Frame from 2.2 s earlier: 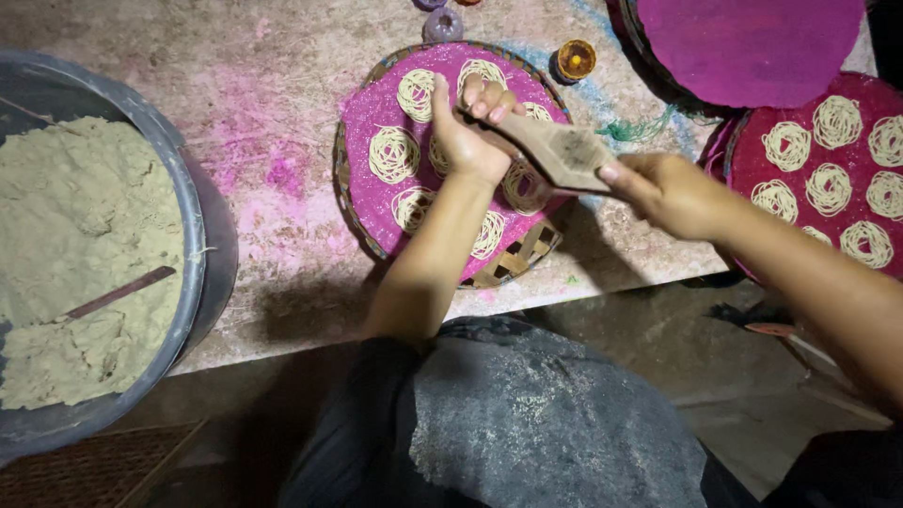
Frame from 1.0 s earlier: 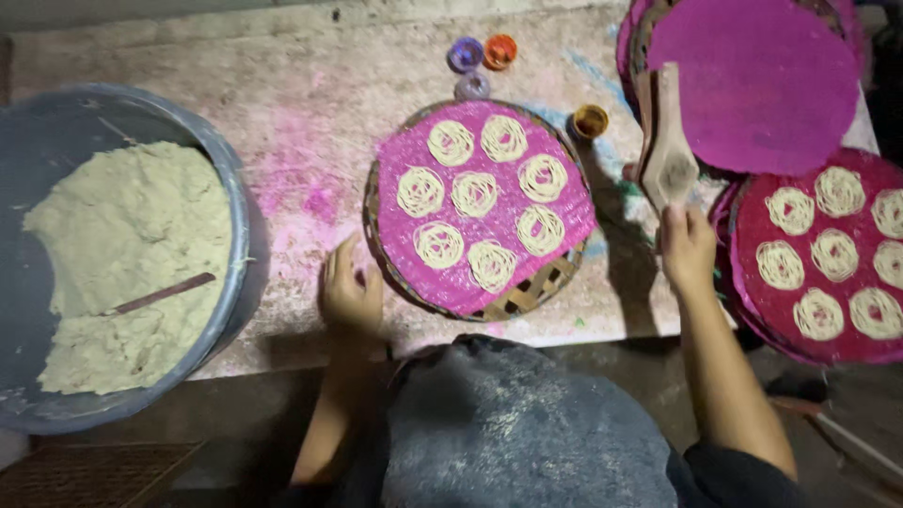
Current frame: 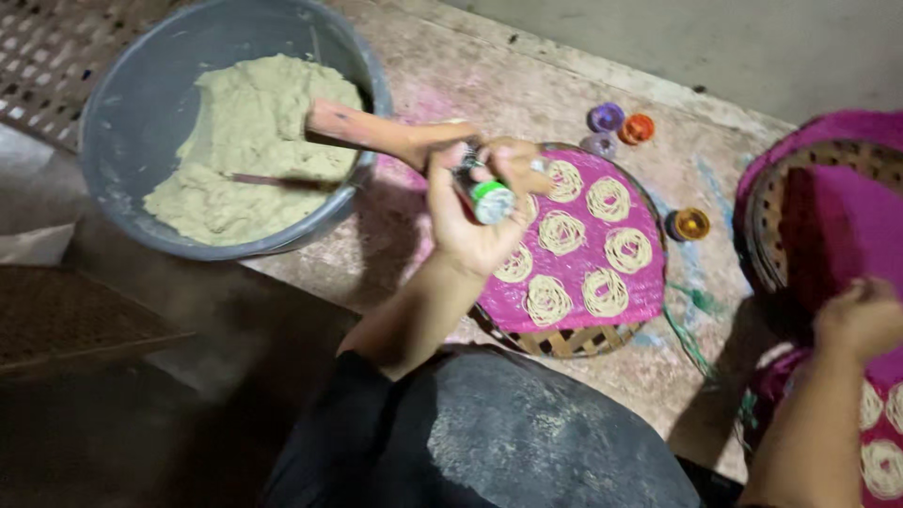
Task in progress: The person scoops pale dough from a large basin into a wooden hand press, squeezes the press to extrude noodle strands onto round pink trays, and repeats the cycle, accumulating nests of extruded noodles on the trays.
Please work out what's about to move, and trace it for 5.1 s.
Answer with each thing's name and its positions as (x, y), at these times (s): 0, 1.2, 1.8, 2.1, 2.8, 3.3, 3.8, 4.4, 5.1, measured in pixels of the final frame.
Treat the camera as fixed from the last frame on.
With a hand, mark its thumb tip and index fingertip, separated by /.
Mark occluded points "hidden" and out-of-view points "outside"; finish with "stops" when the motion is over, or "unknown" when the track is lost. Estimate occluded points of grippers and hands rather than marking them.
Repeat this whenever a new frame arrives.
wooden press plunger half with white piston: (416, 138) (333, 169) (265, 114) (228, 45) (198, 118) (287, 257) (351, 126) (300, 122) (119, 92)
wooden press barrel half with green nozzle: (449, 158) (366, 198) (252, 148) (219, 82) (203, 159) (249, 206) (297, 196) (233, 209) (142, 187)
round pink sheet: (854, 247) (557, 239) (494, 241) stops
left hand: (460, 147)/(477, 163) (397, 201)/(405, 202) (128, 68)/(137, 21) outside (238, 139)/(243, 93) (247, 225)/(273, 197) (295, 222)/(315, 218) (261, 233)/(269, 217) (177, 173)/(161, 166)
right hand: (835, 281)/(837, 269) (535, 330)/(533, 288) (337, 139)/(349, 158) (258, 76)/(306, 73) (262, 135)/(283, 103) (319, 240)/(349, 227) (345, 106)/(298, 74) (374, 125)/(396, 120) (292, 203)/(267, 164)

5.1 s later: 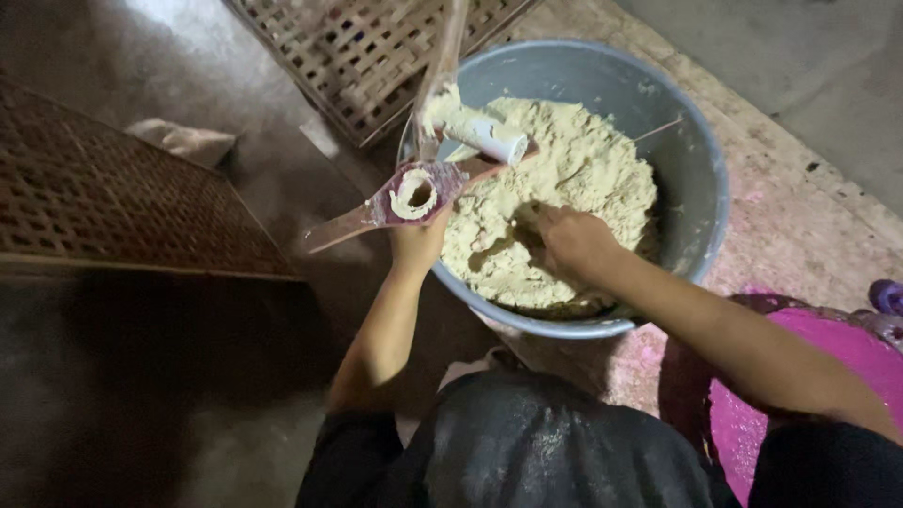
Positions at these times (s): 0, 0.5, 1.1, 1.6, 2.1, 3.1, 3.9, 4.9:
wooden press plunger half with white piston: (444, 102) (442, 101) (586, 166) (524, 101) (537, 49) (589, 158) (504, 65) (419, 18)
wooden press barrel half with green nozzle: (415, 195) (418, 191) (511, 220) (481, 173) (526, 163) (508, 206) (488, 176) (388, 138)
thin reddish wooden spatula: hidden (492, 243) (622, 230) (593, 175) (588, 193) (554, 204) (559, 186) (533, 166)
left hand: (451, 193)/(441, 182) (452, 190)/(441, 179) (537, 237)/(524, 185) (521, 189)/(495, 155) (532, 177)/(490, 100) (523, 224)/(532, 162) (514, 183)/(476, 127) (423, 172)/(430, 155)
right hand: (528, 254)/(520, 208) (511, 275)/(492, 233) (665, 244)/(640, 229) (647, 233)/(630, 195) (603, 231)/(601, 195) (610, 252)/(603, 229) (585, 243)/(574, 208) (612, 179)/(600, 119)

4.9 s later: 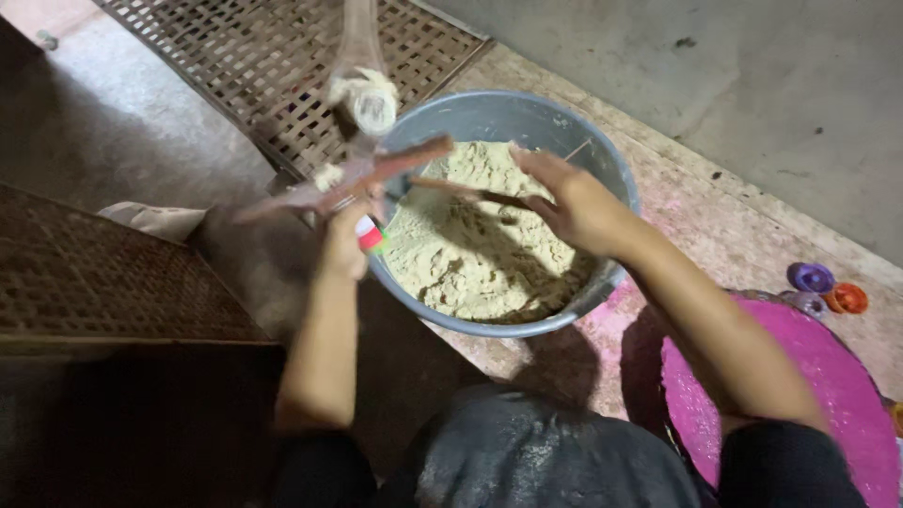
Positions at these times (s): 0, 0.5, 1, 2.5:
wooden press plunger half with white piston: (360, 82) (667, 233) (581, 341) (798, 427)
wooden press barrel half with green nozzle: (343, 183) (501, 303) (513, 308) (736, 413)
thin reddish wooden spatula: (473, 193) (474, 218) stops
left hand: (377, 209)/(383, 195) (522, 337)/(531, 290) (560, 357)/(564, 322) (685, 300)/(712, 302)
right hand: (533, 192)/(515, 145) (702, 221)/(702, 136) (608, 368)/(604, 326) (853, 494)/outside

